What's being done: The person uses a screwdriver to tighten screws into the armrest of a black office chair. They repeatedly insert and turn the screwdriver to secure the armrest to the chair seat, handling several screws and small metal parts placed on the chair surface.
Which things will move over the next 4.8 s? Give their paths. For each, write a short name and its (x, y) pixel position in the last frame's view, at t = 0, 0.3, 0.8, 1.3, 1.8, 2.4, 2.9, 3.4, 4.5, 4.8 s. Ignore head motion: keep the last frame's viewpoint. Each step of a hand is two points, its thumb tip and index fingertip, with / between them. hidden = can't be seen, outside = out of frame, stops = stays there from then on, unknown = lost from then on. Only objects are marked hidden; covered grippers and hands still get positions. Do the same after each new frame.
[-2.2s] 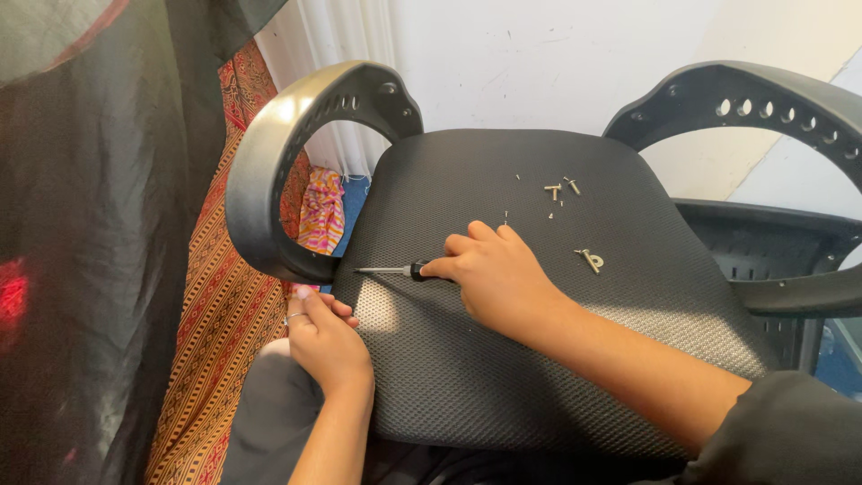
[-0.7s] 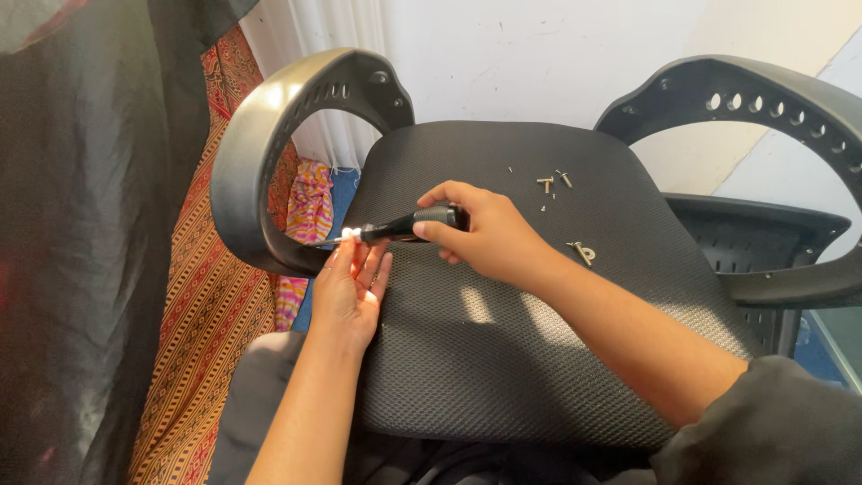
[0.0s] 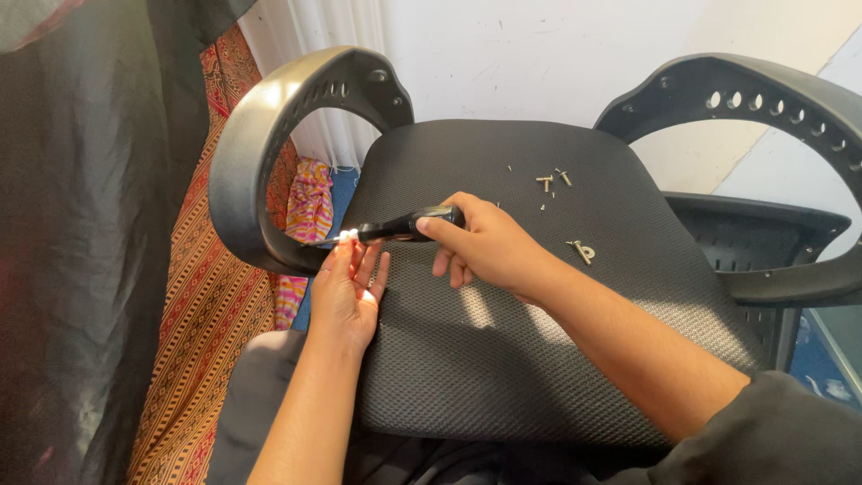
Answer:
black-handled screwdriver: (385, 230) (389, 235) (387, 240) (396, 248) (401, 252) (395, 260) (396, 260) (395, 272) (363, 309) (367, 315)
left hand: (344, 238)/(353, 240) (349, 240)/(357, 243) (347, 247)/(357, 247) (355, 255)/(359, 254) (356, 256)/(364, 255) (349, 257)/(362, 258) (347, 260)/(358, 261) (344, 273)/(359, 273) (321, 299)/(338, 303) (322, 300)/(338, 303)
right hand: (425, 224)/(431, 228) (423, 218)/(432, 224) (427, 240)/(429, 236) (448, 264)/(443, 227) (444, 269)/(447, 224) (444, 283)/(445, 240) (441, 273)/(454, 243) (449, 274)/(460, 278) (430, 323)/(445, 315) (428, 340)/(437, 294)

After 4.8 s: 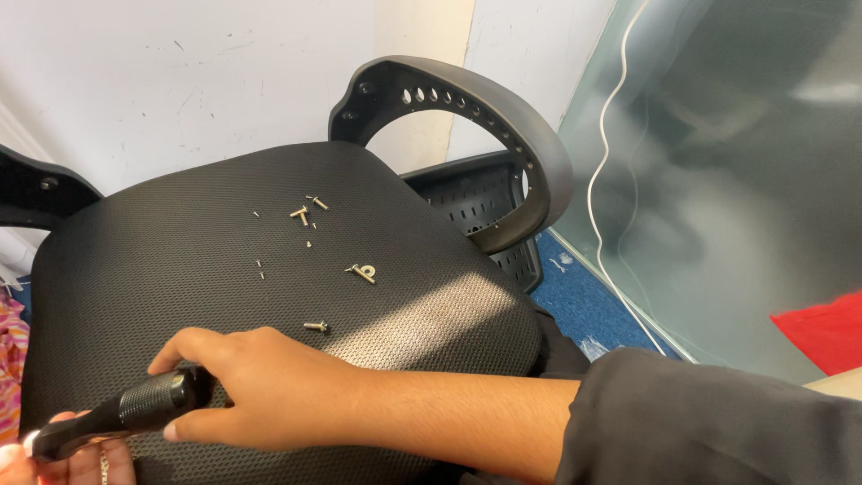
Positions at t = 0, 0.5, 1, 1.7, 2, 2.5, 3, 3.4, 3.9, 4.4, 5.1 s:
black-handled screwdriver: (84, 427) (104, 392) (109, 359) (114, 326) (110, 317) (101, 314) (97, 310) (94, 313) (108, 320) (106, 316) (102, 306)
left hand: (16, 428)/(54, 418) (11, 421)/(52, 411) (42, 386)/(62, 379) (48, 351)/(61, 352) (38, 342)/(56, 340) (40, 338)/(68, 326) (30, 339)/(56, 329) (32, 335)/(58, 319) (46, 343)/(68, 326) (39, 338)/(62, 336) (37, 340)/(58, 325)
right hand: (134, 447)/(161, 370) (170, 373)/(211, 373) (167, 332)/(200, 340) (180, 278)/(190, 303) (155, 308)/(172, 296) (145, 291)/(173, 286) (142, 276)/(182, 303) (154, 315)/(156, 286) (158, 318)/(174, 288) (146, 288)/(173, 306) (167, 303)/(170, 267)

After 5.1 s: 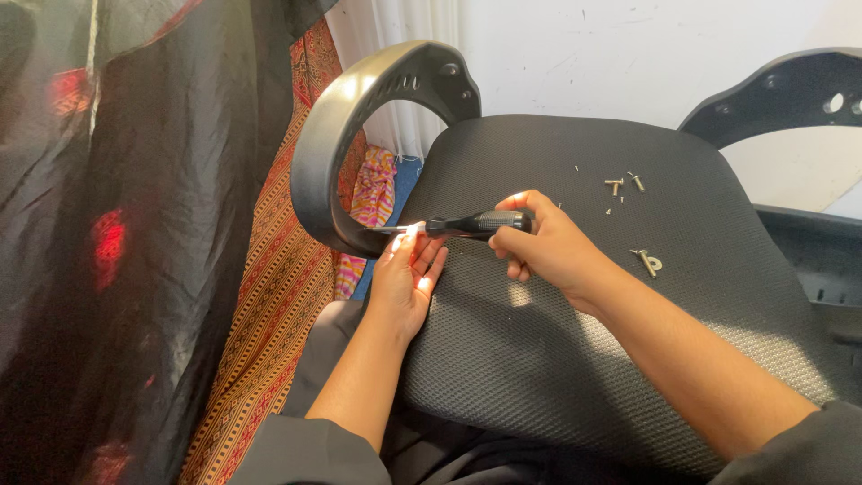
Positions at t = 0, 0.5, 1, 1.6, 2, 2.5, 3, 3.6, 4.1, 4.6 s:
black-handled screwdriver: (450, 226) (450, 232) (453, 240) (451, 243) (447, 239) (451, 239) (451, 244) (452, 244) (450, 239) (451, 248)
right hand: (495, 241)/(500, 214) (499, 215)/(501, 251) (497, 232)/(497, 264) (492, 238)/(495, 264) (490, 232)/(495, 261) (495, 231)/(492, 251) (495, 234)/(501, 265) (495, 249)/(497, 267) (489, 251)/(493, 255) (493, 279)/(501, 268)

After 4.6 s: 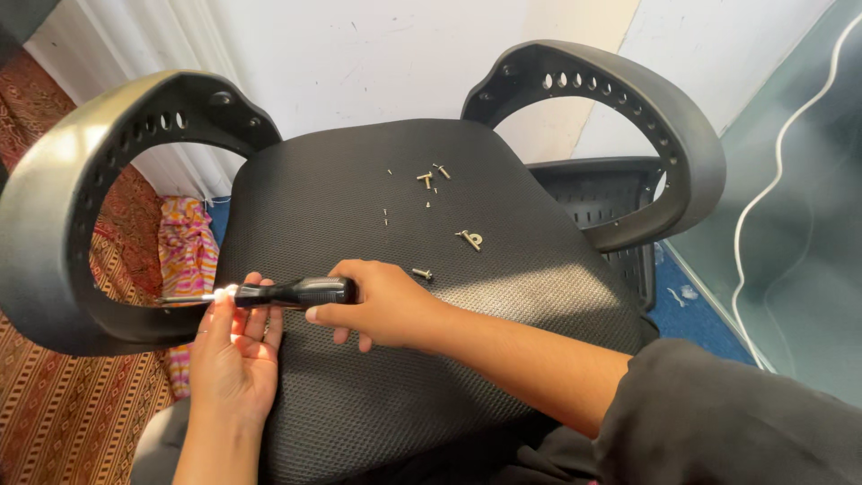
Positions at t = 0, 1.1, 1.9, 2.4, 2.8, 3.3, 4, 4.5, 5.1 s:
black-handled screwdriver: (267, 294) (249, 308) (266, 297) (265, 290) (265, 278) (261, 276) (262, 270) stops
left hand: (221, 295)/(232, 290) (197, 309)/(213, 304) (221, 299)/(225, 294) (219, 295)/(225, 288) (221, 282)/(228, 273) (221, 282)/(231, 273) (217, 279)/(228, 273) (222, 271)/(229, 271) (219, 272)/(230, 268)
right hand: (312, 319)/(326, 301) (308, 299)/(323, 322) (321, 299)/(331, 300) (311, 278)/(319, 278) (315, 259)/(324, 288) (307, 254)/(318, 274) (304, 242)/(315, 271) (302, 231)/(315, 238) (312, 232)/(324, 270)

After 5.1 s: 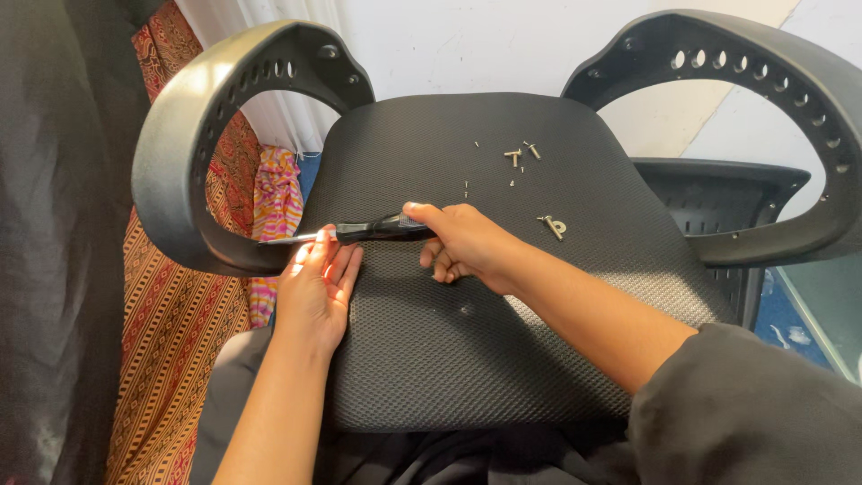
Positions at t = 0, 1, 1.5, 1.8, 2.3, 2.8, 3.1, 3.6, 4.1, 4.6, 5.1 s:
black-handled screwdriver: (360, 232) (356, 233) (356, 236) (354, 237) (441, 218) (584, 237) (571, 253) (578, 251) (560, 259) (547, 263) (538, 273)
tiny silver screw: (466, 193) (466, 193) (466, 193) (466, 193) (466, 193) (466, 193) (457, 191) (438, 189) (411, 185) (387, 198) (384, 216)
left hand: (321, 235)/(330, 233) (318, 234)/(325, 240) (320, 233)/(328, 241) (319, 233)/(330, 240) (409, 212)/(421, 207) (460, 204)/(451, 203) (466, 201)/(467, 202) (457, 197)/(453, 195) (395, 195)/(405, 180) (383, 207)/(381, 186) (380, 222)/(383, 205)
right hand: (411, 208)/(416, 246) (402, 221)/(403, 227) (401, 212)/(408, 219) (403, 224)/(413, 245) (489, 260)/(486, 222) (613, 283)/(612, 261) (596, 297)/(598, 274) (607, 300)/(597, 275) (618, 320)/(600, 275) (626, 328)/(599, 277) (612, 337)/(589, 287)

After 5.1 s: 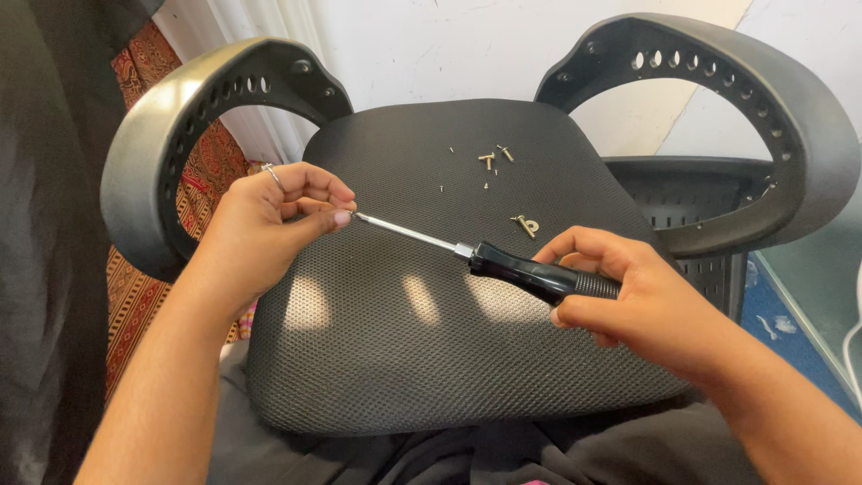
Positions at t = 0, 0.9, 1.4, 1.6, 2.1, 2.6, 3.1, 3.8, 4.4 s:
black-handled screwdriver: (496, 261) (466, 259) (443, 262) (443, 260) (489, 228) (403, 207) (303, 217) (318, 213) (321, 205)
tiny silver screw: (354, 213) (345, 213) (339, 230) (344, 229) (408, 183) (408, 183) hidden hidden hidden
left hand: (349, 217)/(352, 202) (271, 217)/(281, 206) (173, 207)/(145, 197) (172, 220)/(147, 201) (170, 216)/(139, 193) (171, 208)/(144, 184) (171, 209)/(144, 187) (289, 222)/(309, 218) (283, 204)/(306, 200)
right hand: (561, 315)/(543, 273) (517, 303)/(505, 272) (496, 300)/(483, 271) (494, 296)/(482, 268) (502, 247)/(516, 247) (431, 225)/(428, 212) (338, 229)/(335, 218) (357, 181)/(357, 212) (377, 185)/(376, 185)

